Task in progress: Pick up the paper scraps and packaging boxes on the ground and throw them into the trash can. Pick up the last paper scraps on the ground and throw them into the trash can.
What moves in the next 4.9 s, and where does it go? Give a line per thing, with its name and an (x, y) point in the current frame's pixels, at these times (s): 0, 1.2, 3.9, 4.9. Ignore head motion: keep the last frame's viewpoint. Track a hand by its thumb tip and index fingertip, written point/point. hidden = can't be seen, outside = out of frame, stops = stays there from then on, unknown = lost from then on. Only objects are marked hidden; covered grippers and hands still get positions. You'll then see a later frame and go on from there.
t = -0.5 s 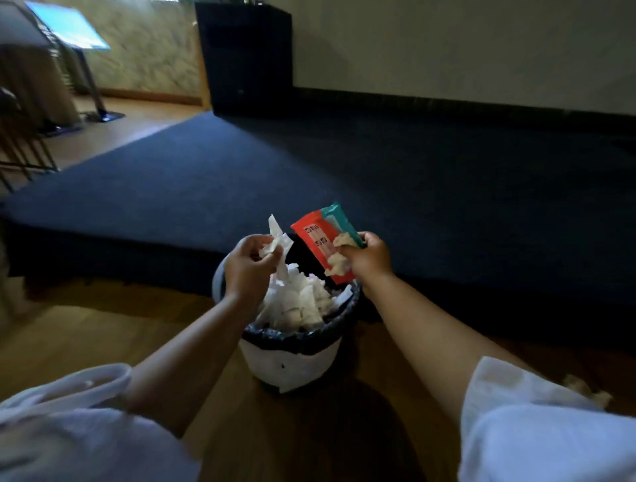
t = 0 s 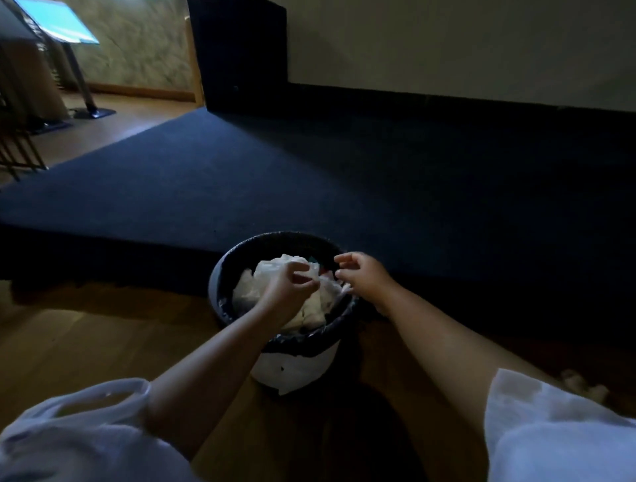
small crumpled tissue: hidden (611, 403) (600, 429) (426, 375)
thin twisted paper strip: hidden (632, 473) (583, 452) (421, 405)
bunch of crumpled white tissues: hidden outside outside (454, 395)
left hand: (318, 283)/(309, 271) outside (579, 436)/(579, 431) (417, 391)/(425, 372)
right hand: (337, 272)/(336, 260) outside outside (453, 383)/(452, 374)

